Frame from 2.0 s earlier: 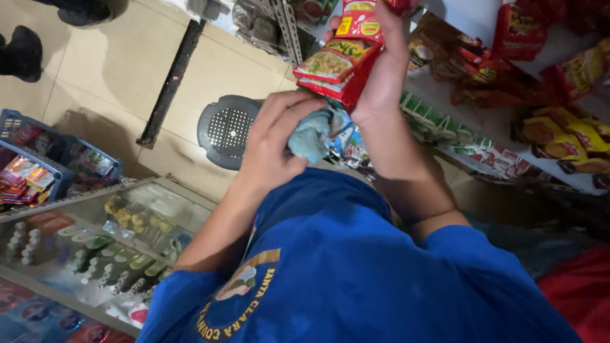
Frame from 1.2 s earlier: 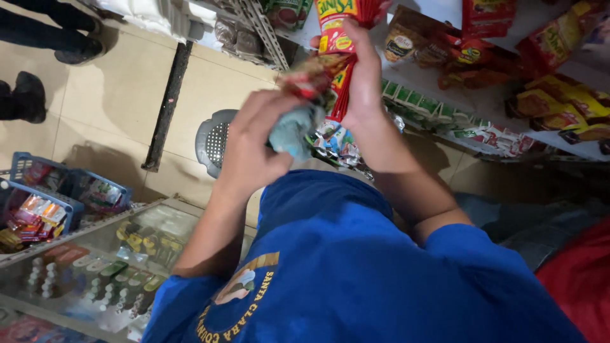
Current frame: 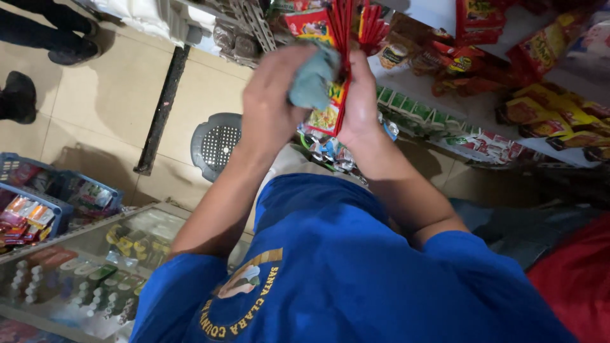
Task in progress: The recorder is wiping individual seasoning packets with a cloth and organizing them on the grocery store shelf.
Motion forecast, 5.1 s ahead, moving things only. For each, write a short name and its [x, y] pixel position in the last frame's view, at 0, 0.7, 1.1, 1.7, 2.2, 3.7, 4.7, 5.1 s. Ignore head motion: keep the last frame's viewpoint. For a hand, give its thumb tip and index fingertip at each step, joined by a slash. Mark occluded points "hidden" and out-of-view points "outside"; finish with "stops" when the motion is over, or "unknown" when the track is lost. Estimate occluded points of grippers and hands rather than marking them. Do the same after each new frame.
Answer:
light blue cleaning cloth: [314, 78] [314, 73] [337, 107] [341, 98] [337, 135] [314, 63] [293, 74] [309, 77]
bunch of red Ginisa seasoning packets: [338, 57] [344, 63] [337, 45] [343, 49] [358, 54] [349, 24] [341, 50] [333, 82]
left hand: [316, 94]/[313, 49] [323, 87]/[313, 45] [329, 112]/[341, 76] [335, 103]/[342, 64] [338, 137]/[345, 105] [334, 89]/[309, 35] [304, 82]/[301, 37] [303, 88]/[310, 45]
right hand: [351, 49]/[324, 47] [351, 58]/[332, 57] [360, 50]/[346, 53] [363, 53]/[341, 49] [386, 31]/[360, 27] [364, 42]/[316, 47] [320, 74]/[364, 17] [328, 89]/[340, 35]

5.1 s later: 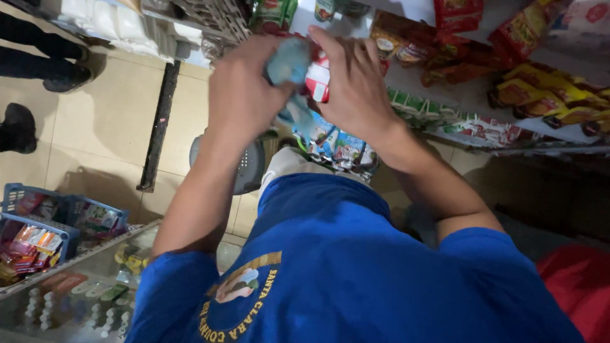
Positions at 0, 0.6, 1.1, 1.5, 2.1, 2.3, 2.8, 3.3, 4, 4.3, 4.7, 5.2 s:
light blue cleaning cloth: [290, 74] [302, 111] [294, 117] [307, 85] [326, 79] [308, 78] [273, 70] [242, 74] [275, 114] [284, 121] [290, 110] [284, 45]
bunch of red Ginisa seasoning packets: [319, 76] [383, 21] [357, 23] outside outside outside outside hidden hidden hidden hidden hidden
bunch of red Ginisa seasoning packets: hidden outside outside outside outside outside outside outside outside [427, 11] [406, 6] [386, 55]
left hand: [285, 86]/[287, 42] [300, 107]/[295, 80] [312, 95]/[320, 72] [349, 65]/[349, 37] [355, 89]/[369, 41] [333, 88]/[344, 50] [293, 67]/[299, 46] [218, 49]/[231, 50] [268, 96]/[275, 102] [280, 104]/[283, 104] [283, 90]/[294, 93] [296, 58]/[286, 21]
right hand: [314, 84]/[318, 29] [431, 11]/outside outside outside unknown

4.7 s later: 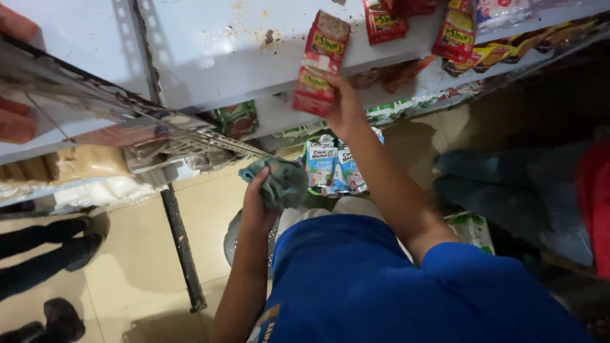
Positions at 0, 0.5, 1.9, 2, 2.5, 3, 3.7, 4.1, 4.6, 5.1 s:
light blue cleaning cloth: [278, 181] [248, 144] [370, 127] [355, 125] [297, 135] [311, 166] [270, 139] [275, 183] [255, 145] [321, 156]
bunch of red Ginisa seasoning packets: [321, 64] [328, 105] [385, 161] [377, 158] [339, 139] [294, 109] [247, 99] [284, 98] [303, 139] [329, 128]
left hand: [264, 169]/[274, 166] [262, 147]/[241, 128] [367, 135]/[391, 122] [350, 128]/[363, 116] [289, 141]/[300, 113] [312, 154]/[315, 138] [270, 133]/[267, 112] [287, 183]/[291, 157] [263, 142]/[256, 114] [319, 162]/[322, 126]
right hand: [327, 70]/[321, 74] [332, 125]/[321, 99] [382, 165]/[359, 132] [378, 168]/[348, 124] [355, 162]/[324, 119] [315, 147]/[295, 97] [303, 137]/[286, 97] [300, 122]/[297, 82] [326, 159]/[290, 108] [344, 158]/[322, 116]

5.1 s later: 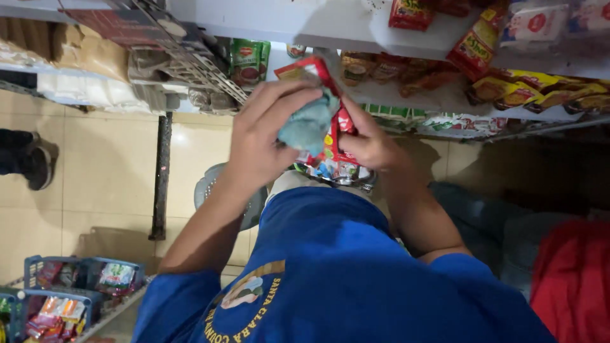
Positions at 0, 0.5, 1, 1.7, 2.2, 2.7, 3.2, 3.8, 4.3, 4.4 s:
light blue cleaning cloth: [309, 124] [345, 150] [348, 180] [293, 142] [295, 160] [276, 147] [245, 134] [243, 103] [216, 74] [260, 112]
bunch of red Ginisa seasoning packets: [331, 103] [358, 105] [367, 106] [337, 155] [324, 142] [304, 102] [287, 92] [284, 89] [289, 132] [303, 139]
left hand: [306, 131]/[319, 91] [335, 151]/[353, 128] [347, 172]/[365, 159] [302, 149]/[309, 117] [300, 164]/[311, 134] [283, 147]/[286, 121] [251, 134]/[257, 110] [247, 101]/[247, 76] [234, 83]/[227, 36] [271, 114]/[274, 84]
right hand: [337, 141]/[329, 90] [356, 140]/[362, 85] [363, 128]/[373, 86] [359, 175]/[338, 122] [340, 165]/[315, 109] [324, 141]/[306, 77] [298, 120]/[294, 72] [294, 135]/[287, 86] [308, 155]/[282, 105] [322, 155]/[300, 104]

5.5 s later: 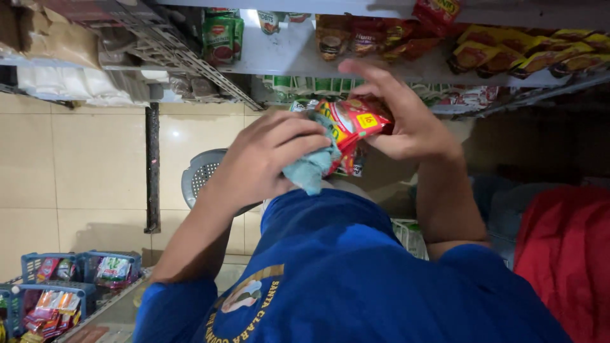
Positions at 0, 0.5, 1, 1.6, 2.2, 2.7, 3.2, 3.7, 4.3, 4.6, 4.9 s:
light blue cleaning cloth: [313, 160] [276, 145] [312, 158] [308, 142] [304, 149] [294, 155] [297, 150] [286, 156] [300, 130] [302, 159] [301, 160]
bunch of red Ginisa seasoning packets: [351, 126] [342, 90] [326, 70] [317, 76] [307, 76] [309, 71] [307, 86] [318, 73] [306, 77] [328, 67] [329, 63]
left hand: [315, 169]/[327, 139] [268, 160]/[288, 119] [315, 167]/[321, 131] [299, 150]/[309, 111] [302, 157]/[304, 122] [309, 155]/[292, 101] [311, 165]/[297, 124] [291, 149]/[276, 104] [297, 135]/[296, 93] [304, 167]/[309, 131] [292, 172]/[307, 132]
right hand: [367, 136]/[349, 69] [355, 110]/[349, 66] [345, 66]/[312, 64] [334, 68]/[300, 63] [330, 66]/[291, 60] [298, 98]/[310, 61] [289, 98]/[292, 57] [338, 60]/[299, 45] [322, 72]/[285, 70] [348, 46]/[305, 40] [361, 42]/[318, 36]

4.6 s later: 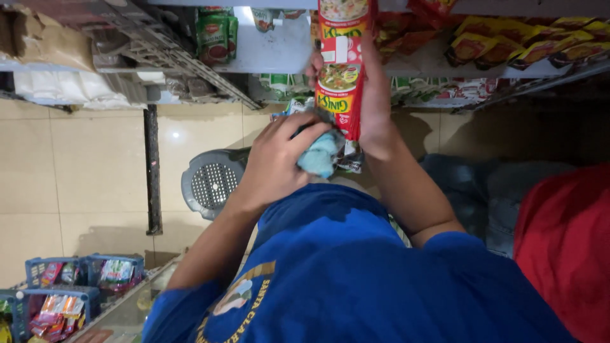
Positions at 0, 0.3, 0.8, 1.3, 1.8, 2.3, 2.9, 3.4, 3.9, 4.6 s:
light blue cleaning cloth: [320, 152] [318, 154] [299, 134] [317, 110] [304, 92] [294, 87] [318, 146] [319, 117] [312, 142] [287, 104]
bunch of red Ginisa seasoning packets: [343, 59] [343, 55] [340, 62] [326, 63] [322, 87] [317, 92] [330, 73] [326, 69] [348, 70] [327, 91]
left hand: [321, 161]/[327, 125] [309, 167]/[324, 126] [292, 151]/[298, 103] [305, 119]/[317, 77] [306, 93]/[301, 56] [300, 92]/[286, 58] [316, 152]/[322, 116] [318, 129]/[319, 89] [315, 151]/[318, 116] [289, 101]/[286, 70]
right hand: [365, 38]/[320, 33] [377, 33]/[332, 28] [359, 46]/[326, 39] [343, 53]/[305, 46] [323, 75]/[294, 66] [322, 79]/[296, 73] [342, 56]/[314, 56] [332, 64]/[306, 62] [367, 45]/[342, 41] [334, 61]/[311, 67]

